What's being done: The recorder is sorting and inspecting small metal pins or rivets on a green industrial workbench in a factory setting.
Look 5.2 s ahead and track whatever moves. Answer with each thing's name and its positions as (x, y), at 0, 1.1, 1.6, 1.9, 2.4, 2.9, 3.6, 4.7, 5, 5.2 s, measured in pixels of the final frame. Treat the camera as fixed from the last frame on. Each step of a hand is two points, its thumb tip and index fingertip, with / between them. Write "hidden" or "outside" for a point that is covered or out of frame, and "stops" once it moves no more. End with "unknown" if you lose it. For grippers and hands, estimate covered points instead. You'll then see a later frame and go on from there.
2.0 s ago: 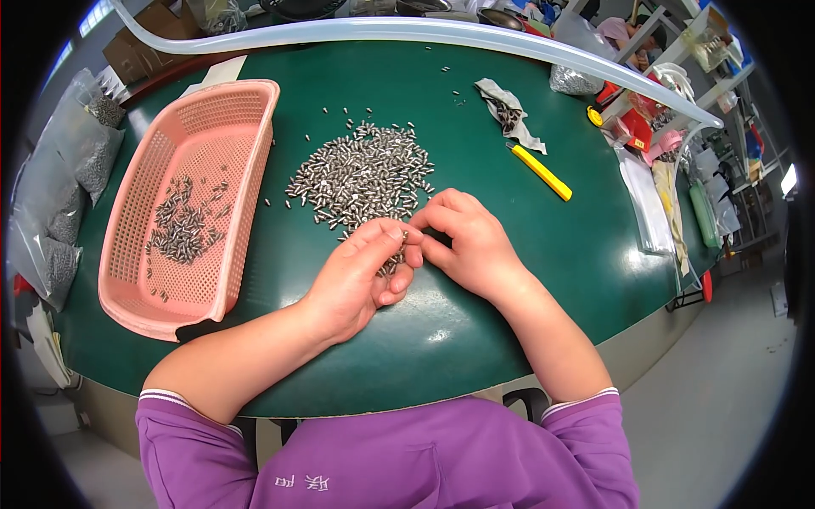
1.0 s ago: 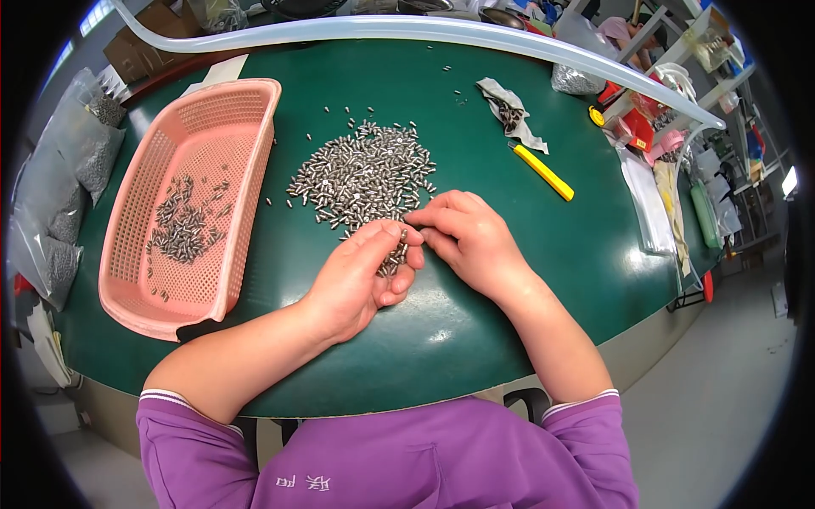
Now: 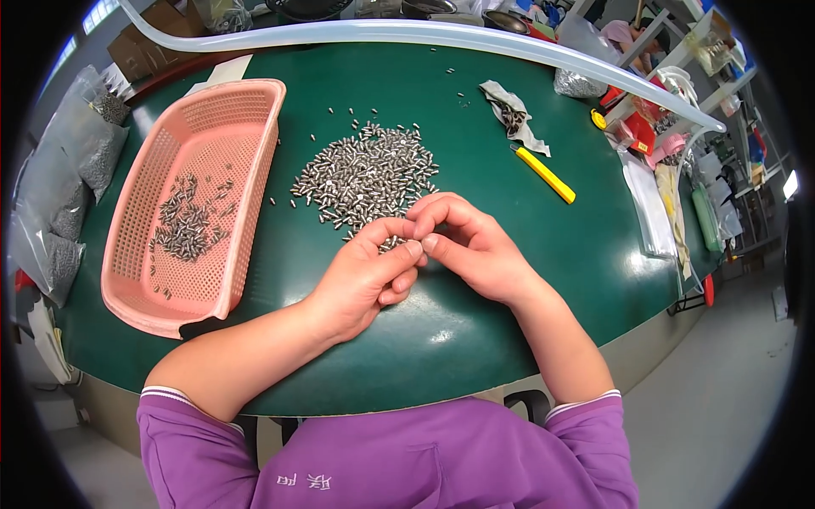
handful of small metal pins: (391, 244) (393, 262) (388, 256) (392, 262) (395, 266) (394, 266) (389, 247) (393, 262) stops
left hand: (413, 242)/(417, 236) (402, 233)/(411, 231) (377, 209)/(402, 241) (388, 217)/(406, 241) (405, 232)/(413, 239) (405, 234)/(412, 240) (411, 235)/(415, 239) unknown
right hand: (425, 240)/(421, 230) (435, 221)/(443, 215) (431, 226)/(425, 213) (427, 235)/(420, 208) (432, 226)/(423, 187) (428, 232)/(424, 218) (424, 237)/(416, 226) (432, 226)/(417, 210) (436, 223)/(427, 206) (437, 227)/(425, 216)

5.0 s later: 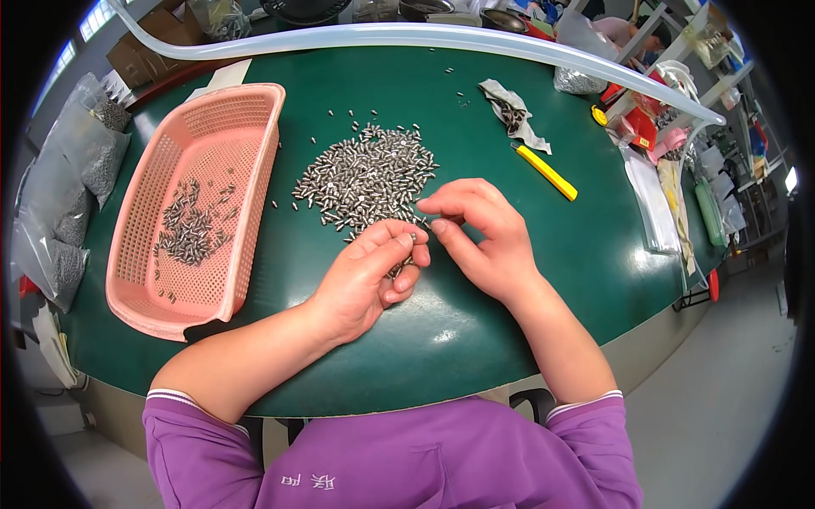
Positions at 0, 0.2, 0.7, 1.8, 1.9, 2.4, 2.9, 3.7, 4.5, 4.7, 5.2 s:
handful of small metal pins: (399, 267) (399, 267) (399, 264) (391, 246) (391, 247) (391, 246) (390, 249) (401, 270) (398, 266) (397, 265) (394, 260)
small silver metal pin: (428, 225) (427, 226) (412, 234) (416, 239) (416, 240) (418, 240) (421, 242) (421, 242) (417, 238) (417, 236) (430, 225)
right hand: (440, 223)/(430, 207) (441, 227)/(429, 216) (439, 235)/(419, 225) (431, 237)/(425, 227) (430, 238)/(424, 228) (431, 238)/(426, 228) (431, 240)/(429, 232) (431, 239)/(426, 231) (429, 243)/(423, 229) (432, 242)/(425, 229) (435, 226)/(438, 218)

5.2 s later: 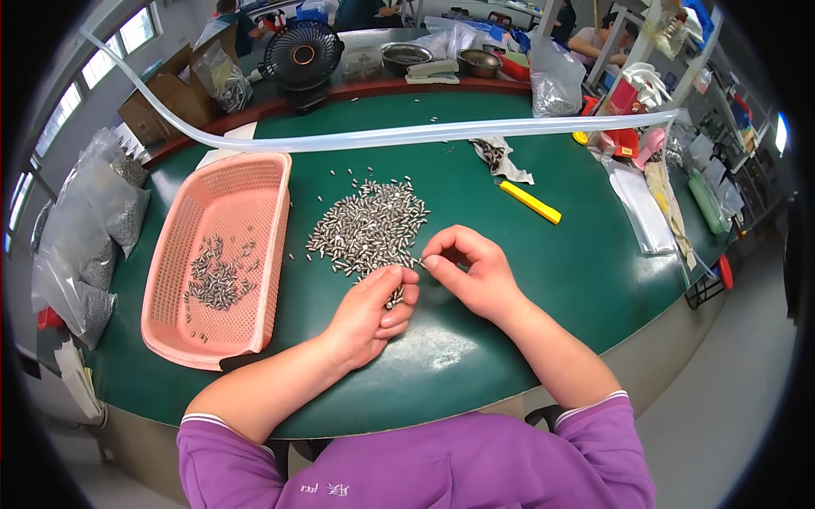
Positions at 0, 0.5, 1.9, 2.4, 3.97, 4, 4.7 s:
handful of small metal pins: (395, 296) (387, 303) (366, 310) (216, 280) stops
left hand: (396, 268)/(411, 279) (394, 268)/(407, 282) (372, 260)/(386, 277) (222, 240)/(214, 232) (389, 284)/(399, 282) (391, 284)/(401, 283) (384, 275)/(402, 285)
right hand: (426, 264)/(428, 257) (449, 237)/(447, 229) (453, 245)/(443, 240) (463, 228)/(455, 223) (422, 266)/(426, 256) (420, 273)/(425, 262) (434, 266)/(435, 253)

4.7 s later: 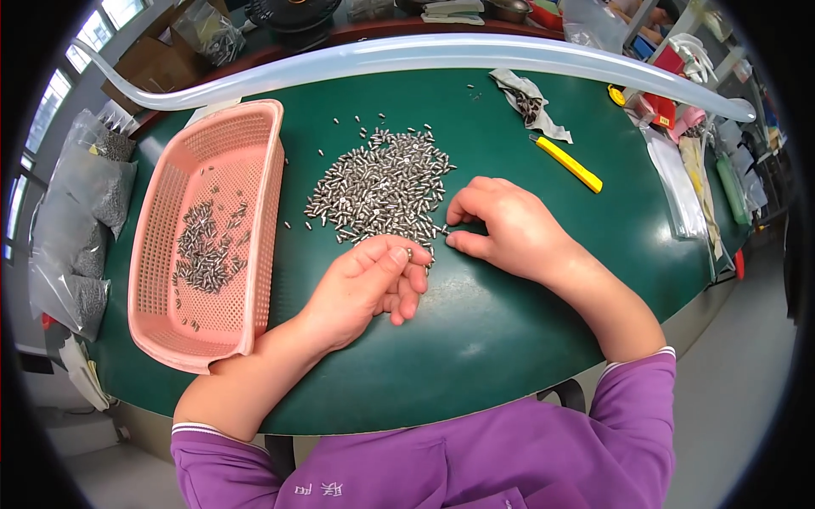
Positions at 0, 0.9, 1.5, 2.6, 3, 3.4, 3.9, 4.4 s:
handful of small metal pins: (407, 253) (418, 270) (434, 269) (406, 252) (410, 256) (416, 264) (410, 256) (409, 255)
left hand: (402, 250)/(424, 261) (416, 258)/(425, 263) (433, 265)/(434, 266) (399, 243)/(417, 255) (402, 247)/(417, 250) (413, 258)/(425, 255) (403, 249)/(420, 259) (403, 248)/(417, 255)
right hand: (461, 236)/(463, 220) (437, 268)/(437, 257) (441, 262)/(442, 252) (449, 238)/(450, 228) (445, 242)/(448, 231) (429, 261)/(429, 254) (448, 237)/(446, 225) (449, 235)/(448, 224)

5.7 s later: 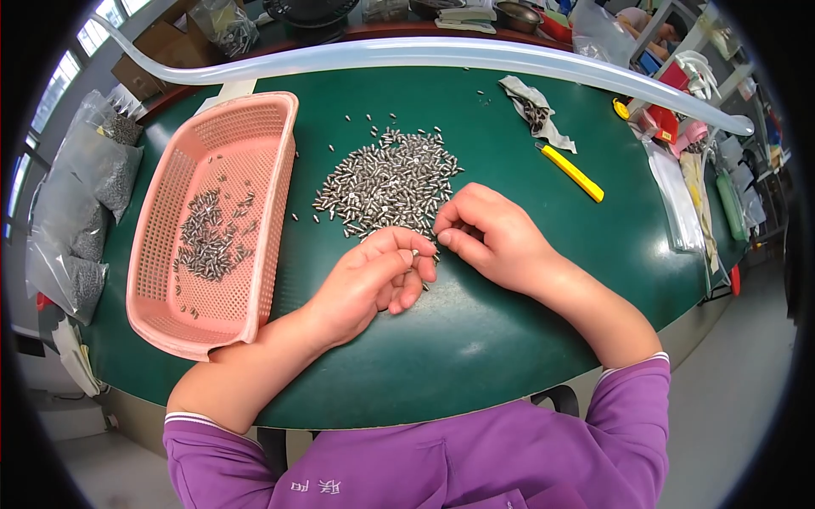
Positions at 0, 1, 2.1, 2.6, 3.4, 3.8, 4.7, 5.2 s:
right hand: (447, 240)/(448, 233) (448, 249)/(445, 239) (437, 256)/(436, 246) (450, 263)/(449, 247) (444, 250)/(434, 238) (447, 252)/(444, 241) (445, 256)/(442, 243) (449, 246)/(449, 237)

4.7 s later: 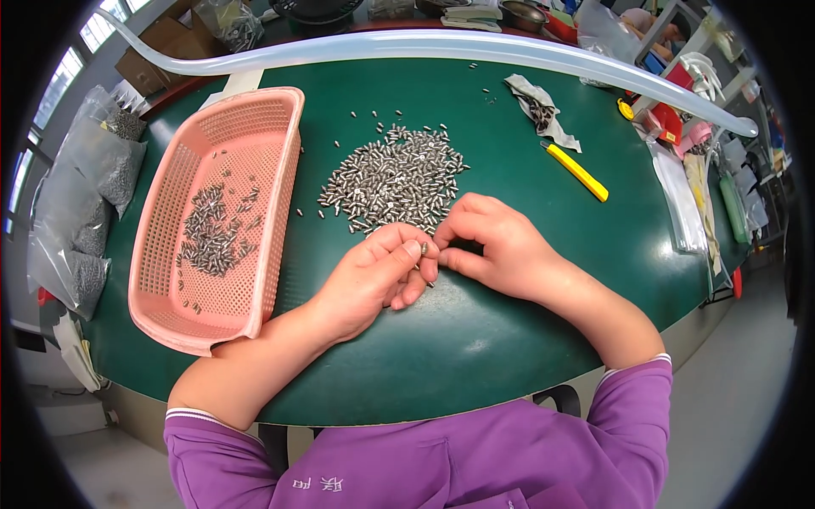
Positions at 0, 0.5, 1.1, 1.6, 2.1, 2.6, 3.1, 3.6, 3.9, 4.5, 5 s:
right hand: (449, 252)/(447, 240) (453, 243)/(454, 234) (447, 233)/(441, 221) (452, 241)/(448, 227) (453, 240)/(452, 227) (441, 257)/(442, 242) (450, 244)/(445, 231) (450, 242)/(456, 232) (444, 256)/(452, 243) (460, 224)/(454, 211) (463, 224)/(460, 212)

